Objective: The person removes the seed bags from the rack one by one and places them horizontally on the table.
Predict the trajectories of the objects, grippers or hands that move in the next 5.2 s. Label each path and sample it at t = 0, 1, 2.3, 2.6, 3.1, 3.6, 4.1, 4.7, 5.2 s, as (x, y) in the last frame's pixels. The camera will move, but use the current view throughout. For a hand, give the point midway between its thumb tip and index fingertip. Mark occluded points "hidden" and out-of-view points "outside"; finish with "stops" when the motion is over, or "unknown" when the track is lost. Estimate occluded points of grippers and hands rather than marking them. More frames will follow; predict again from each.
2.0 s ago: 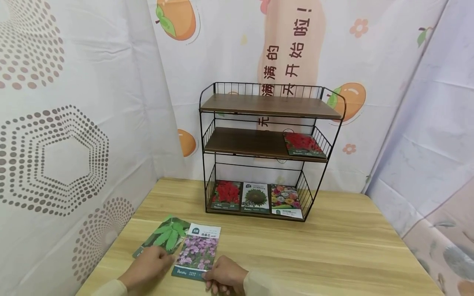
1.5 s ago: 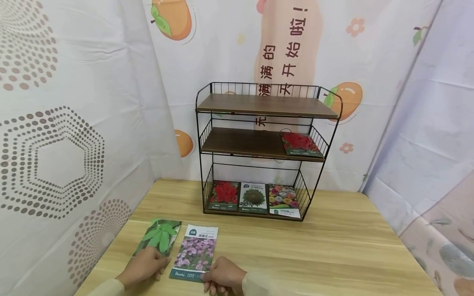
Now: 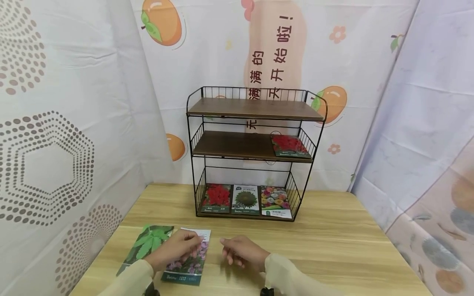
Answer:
left hand: (204, 246) (249, 219) (282, 167) (280, 169) (284, 164) (286, 161) (288, 163) (288, 171) (285, 179)
right hand: (225, 252) (262, 209) (312, 162) (309, 159) (307, 160) (306, 160) (308, 166) (312, 172) (311, 178)

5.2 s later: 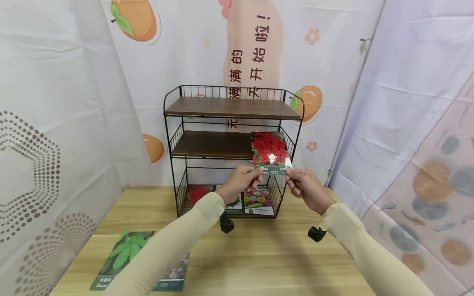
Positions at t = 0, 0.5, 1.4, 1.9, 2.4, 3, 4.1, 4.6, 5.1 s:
red flower seed packet: (271, 153) (270, 159) (269, 170) (267, 176) (263, 186) (260, 195) (248, 212) (239, 221) (232, 232)
left hand: (266, 177) (265, 184) (262, 201) (259, 209) (252, 219) (250, 229) (238, 245) (229, 255) (222, 267)
right hand: (291, 175) (290, 182) (291, 198) (290, 207) (285, 216) (284, 227) (272, 244) (262, 253) (255, 264)

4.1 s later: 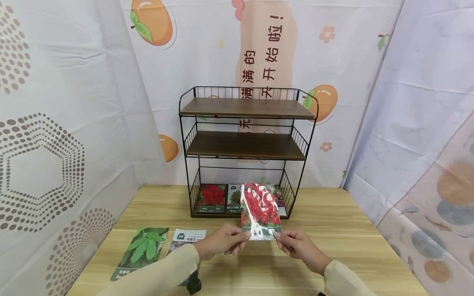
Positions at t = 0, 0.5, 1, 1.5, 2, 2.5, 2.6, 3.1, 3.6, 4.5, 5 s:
red flower seed packet: (260, 211) (251, 220) (244, 232) (238, 239) (233, 246) (228, 252) (227, 253) (223, 255) (222, 259) stops
left hand: (249, 244) (241, 254) (234, 265) (228, 271) (223, 279) (218, 286) (217, 286) (213, 286) (212, 290) (209, 284) (209, 252)
right hand: (283, 244) (274, 253) (266, 263) (260, 271) (254, 278) (248, 285) (247, 286) (243, 288) (240, 293) (243, 284) (248, 256)

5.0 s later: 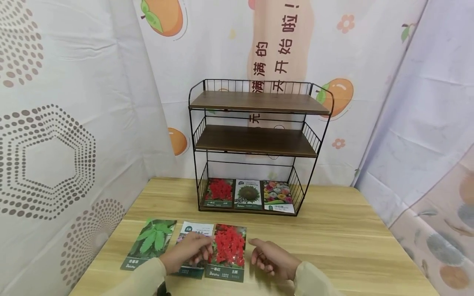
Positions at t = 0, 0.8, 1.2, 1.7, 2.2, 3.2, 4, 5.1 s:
red flower seed packet: (219, 192) (219, 192) (219, 192) (220, 192) (220, 192) (221, 195) (220, 196) (224, 202)
left hand: (216, 247) (221, 208) (224, 202) (225, 204) (223, 207) (217, 211) (217, 214) (221, 222)
right hand: (255, 253) (236, 210) (233, 205) (235, 204) (234, 208) (234, 208) (235, 210) (241, 218)

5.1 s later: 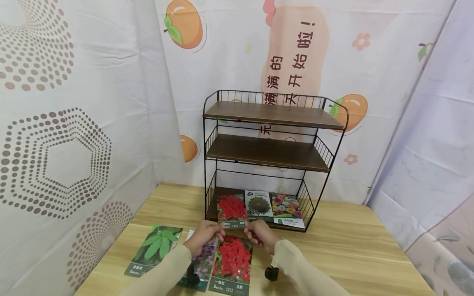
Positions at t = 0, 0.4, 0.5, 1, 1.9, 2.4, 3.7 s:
red flower seed packet: (232, 211) (236, 215) (239, 216) (242, 222) (253, 233) (258, 240) (272, 257)
left hand: (228, 231) (233, 236) (235, 238) (238, 245) (247, 261) (251, 269) (262, 289)
right hand: (249, 229) (254, 235) (256, 236) (259, 243) (272, 260) (278, 270) (292, 295)

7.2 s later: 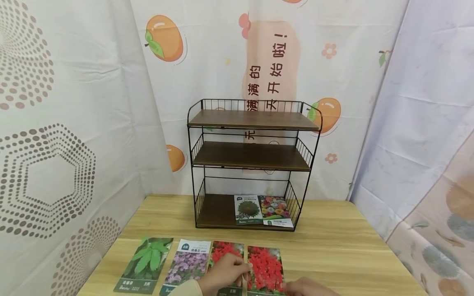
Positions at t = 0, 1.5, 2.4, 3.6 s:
left hand: (254, 276) (242, 230) stops
right hand: outside (264, 239) (260, 225) (260, 226)

